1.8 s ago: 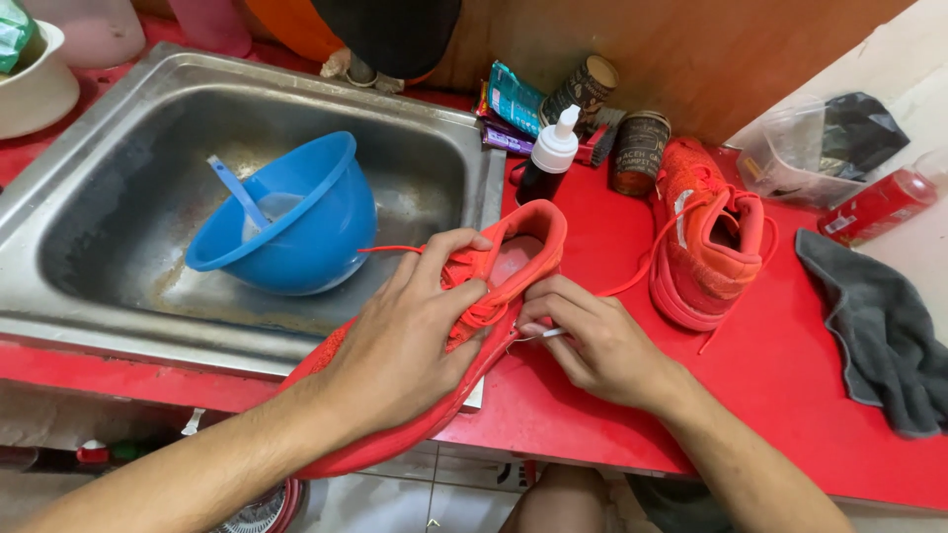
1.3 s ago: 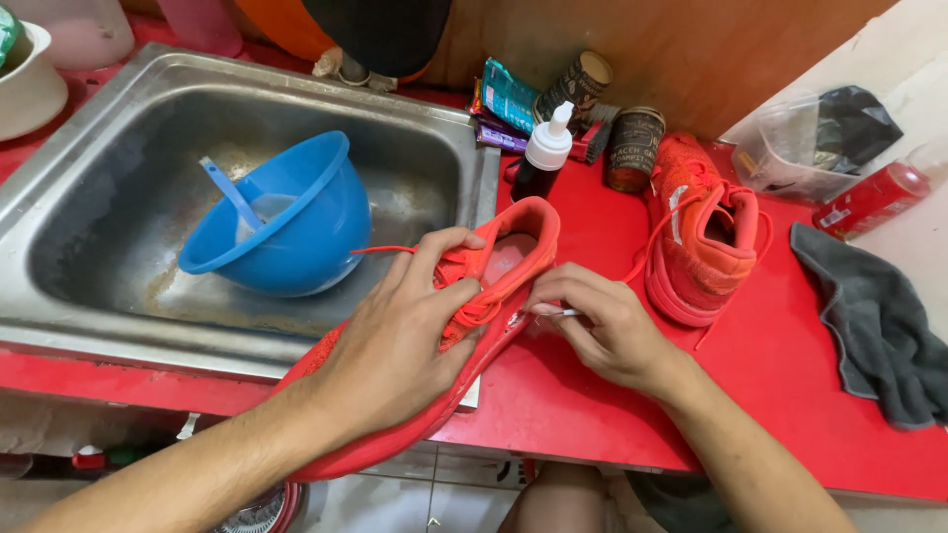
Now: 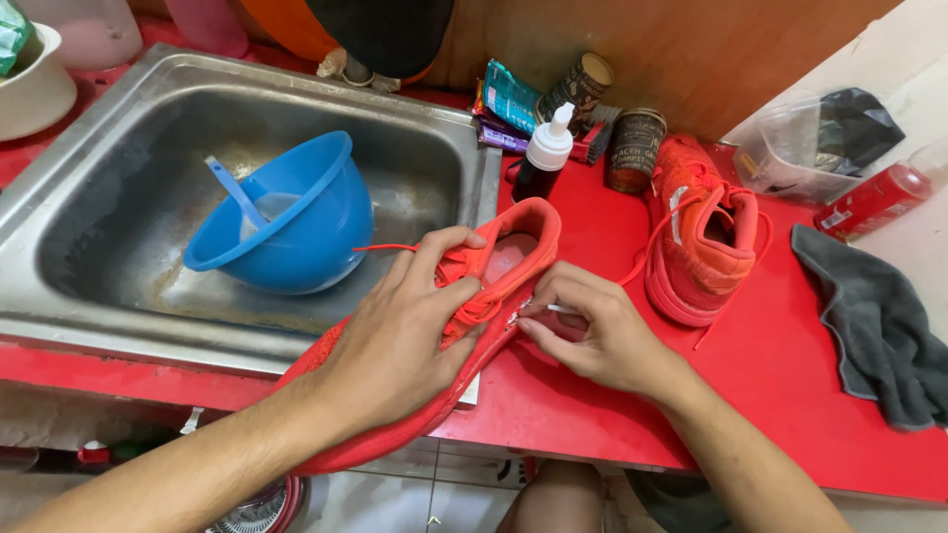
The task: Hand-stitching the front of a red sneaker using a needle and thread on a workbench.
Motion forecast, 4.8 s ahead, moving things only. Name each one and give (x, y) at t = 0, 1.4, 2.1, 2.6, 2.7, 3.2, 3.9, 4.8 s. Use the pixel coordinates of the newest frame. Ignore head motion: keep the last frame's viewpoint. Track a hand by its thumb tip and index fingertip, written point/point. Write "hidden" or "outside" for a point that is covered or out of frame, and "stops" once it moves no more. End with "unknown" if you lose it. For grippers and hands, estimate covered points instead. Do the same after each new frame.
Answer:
thin white-handled needle tool: (563, 309) (559, 315) (555, 314) (545, 320) (546, 323) (535, 323) (555, 319) (559, 321)
right hand: (521, 323)/(528, 318) (517, 326)/(535, 331) (518, 329)/(531, 329) (521, 329)/(548, 337) (523, 329)/(544, 337) (520, 330)/(538, 334) (522, 332)/(519, 321) (526, 322)/(518, 309)

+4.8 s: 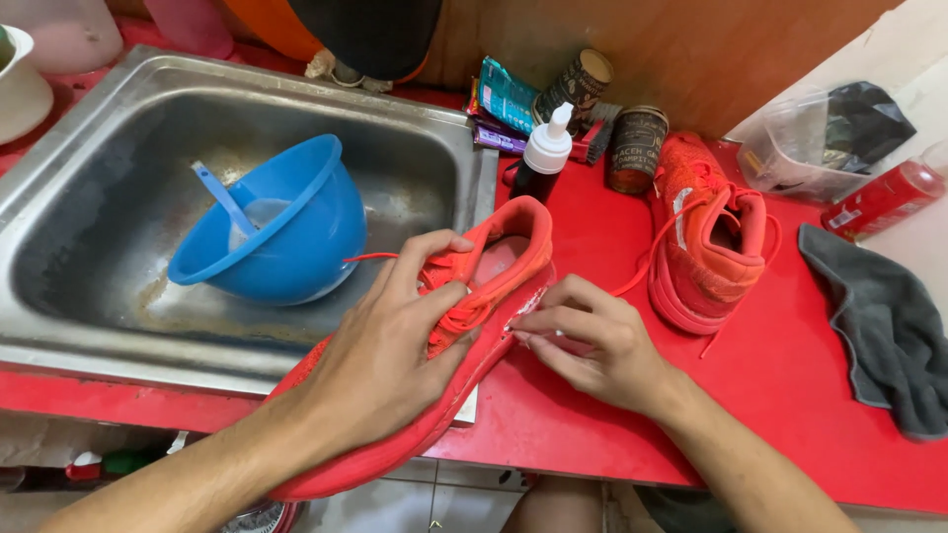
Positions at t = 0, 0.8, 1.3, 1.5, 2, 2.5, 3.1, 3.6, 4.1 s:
thin white-handled needle tool: (558, 335) (546, 346) (572, 309) (572, 325) hidden hidden (577, 322) (561, 351) (563, 331)
left hand: (472, 333)/(469, 330) (469, 346)/(473, 333) (474, 336)/(473, 326) (475, 337)/(474, 324) (474, 343)/(474, 331) (467, 345)/(473, 330) (469, 346)/(469, 330) (442, 331)/(444, 290) (464, 328)/(453, 258)
right hand: (524, 336)/(516, 323) (521, 339)/(533, 341) (563, 341)/(555, 312) (530, 327)/(546, 311) (519, 336)/(526, 334) (519, 341)/(523, 331) (541, 318)/(557, 319) (543, 360)/(542, 365) (541, 341)/(544, 335)

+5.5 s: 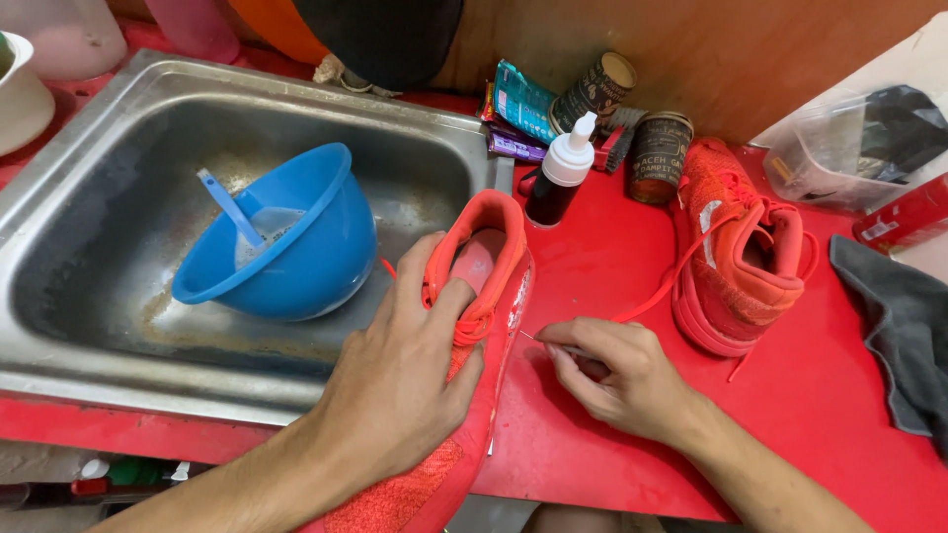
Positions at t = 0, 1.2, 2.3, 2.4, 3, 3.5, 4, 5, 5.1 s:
thin white-handled needle tool: (572, 349) (571, 352) (577, 348) (578, 348) (585, 348) (609, 331) (573, 313) (637, 330) (643, 345)
left hand: (474, 349)/(470, 302) (476, 353)/(474, 292) (475, 352)/(475, 297) (475, 353)/(474, 295) (475, 352)/(477, 282) (476, 353)/(476, 286) (477, 353)/(477, 271) (478, 351)/(475, 286) (478, 350)/(477, 281)
right hand: (553, 351)/(542, 341) (552, 351)/(541, 342) (556, 343)/(546, 336) (556, 345)/(544, 337) (560, 341)/(548, 333) (580, 317)/(572, 305) (597, 297)/(587, 290) (571, 332)/(570, 331) (569, 336)/(552, 331)

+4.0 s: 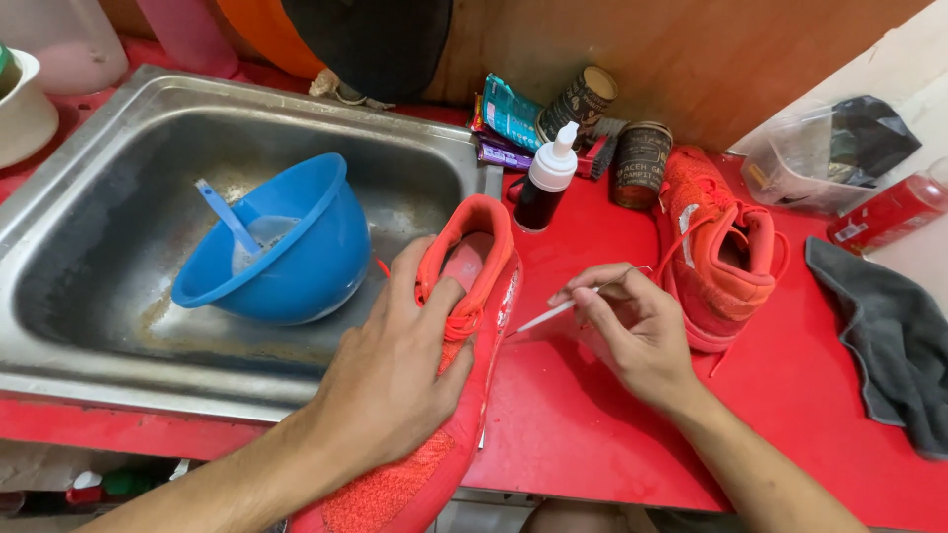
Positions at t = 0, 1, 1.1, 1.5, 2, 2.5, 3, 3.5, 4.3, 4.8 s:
red sneaker: (428, 367) (429, 366) (429, 365) (428, 365) (426, 364) (428, 363) (428, 365) (418, 391) (384, 454) outside
thin white-handled needle tool: (560, 309) (620, 323) (625, 337) (563, 336) (592, 285) (557, 336) (555, 332) (566, 311) (530, 342) hidden
left hand: (468, 346)/(468, 269) (469, 344)/(466, 283) (470, 343)/(468, 278) (470, 341)/(470, 268) (468, 336)/(470, 260) (468, 343)/(467, 271) (468, 343)/(467, 281) (460, 350)/(465, 270) (460, 429)/(426, 331) outside
right hand: (582, 294)/(573, 287) (558, 326)/(557, 325) (556, 330)/(540, 326) (587, 323)/(544, 296) (587, 305)/(597, 278) (546, 337)/(532, 327) (546, 332)/(529, 322) (549, 311)/(542, 306) (511, 338)/(505, 322) (522, 317)/(520, 297)

